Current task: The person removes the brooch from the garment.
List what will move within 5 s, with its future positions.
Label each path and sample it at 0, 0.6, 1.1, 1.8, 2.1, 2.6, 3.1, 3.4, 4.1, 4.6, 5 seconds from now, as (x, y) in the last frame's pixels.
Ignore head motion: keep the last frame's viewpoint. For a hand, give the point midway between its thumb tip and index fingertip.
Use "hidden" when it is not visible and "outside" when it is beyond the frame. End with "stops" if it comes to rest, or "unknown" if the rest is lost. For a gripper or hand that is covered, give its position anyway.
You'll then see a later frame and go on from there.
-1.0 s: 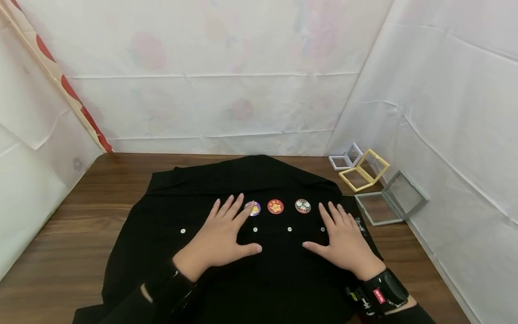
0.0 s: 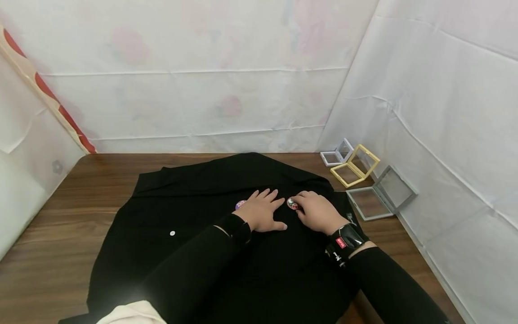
round grey-green and white patterned brooch: (293, 203) (294, 200) (291, 193) (288, 195) stops
right hand: (286, 206) (289, 203) (286, 192) (284, 195) (284, 197) (284, 196) (279, 205) stops

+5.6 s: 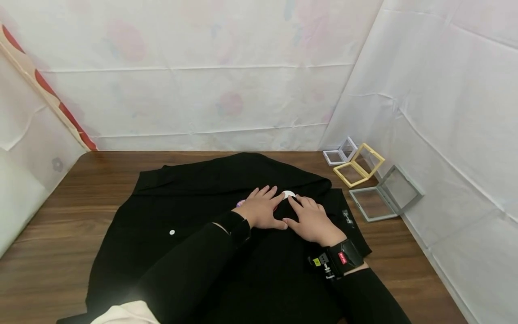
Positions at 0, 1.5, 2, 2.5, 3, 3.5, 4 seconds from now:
round grey-green and white patterned brooch: (288, 194) (289, 194) (285, 194) (280, 195) (275, 191) (264, 194) (257, 198)
left hand: (280, 208) (276, 195) (272, 194) (268, 195) (261, 190) (250, 195) (241, 204)

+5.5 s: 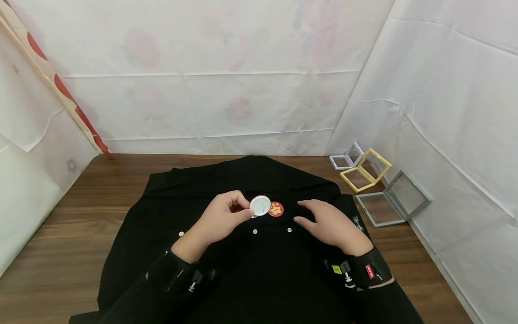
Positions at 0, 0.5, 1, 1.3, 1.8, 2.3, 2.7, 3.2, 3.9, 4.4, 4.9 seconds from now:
round grey-green and white patterned brooch: (260, 205) (265, 209) (269, 215) (271, 218) (274, 220) (273, 219) (273, 218) (272, 220) (274, 221) (278, 227) (289, 231)
left hand: (245, 213) (249, 217) (252, 222) (254, 224) (258, 226) (256, 225) (259, 222) (258, 223) (260, 227) (262, 229) (247, 223)
right hand: (289, 212) (266, 215) (266, 218) (265, 221) (268, 221) (267, 219) (267, 219) (273, 222) (268, 220) (267, 226) (280, 237)

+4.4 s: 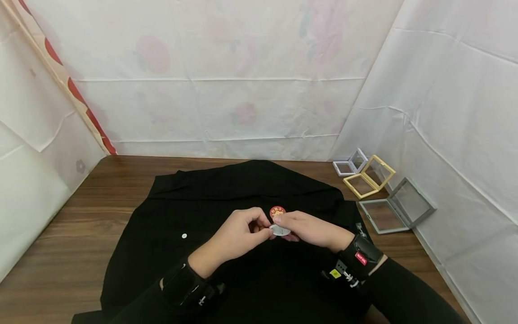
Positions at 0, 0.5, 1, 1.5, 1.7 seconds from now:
round grey-green and white patterned brooch: (280, 230) (291, 235) (309, 235) (325, 211) (335, 193)
left hand: (264, 232) (250, 226) (240, 234) unknown
right hand: (269, 229) (282, 240) (297, 238) (314, 213) (325, 197)

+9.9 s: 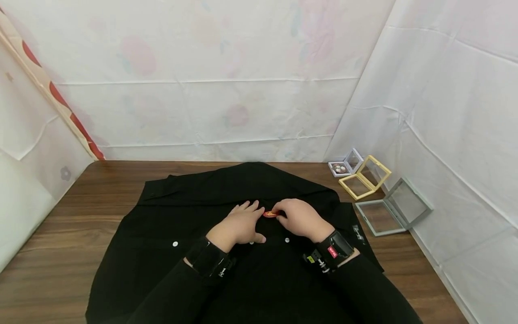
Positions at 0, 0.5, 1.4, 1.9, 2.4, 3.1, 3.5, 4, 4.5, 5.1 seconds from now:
right hand: (267, 216) (265, 209) (263, 205) (263, 207) (262, 209) (263, 214) (262, 222) stops

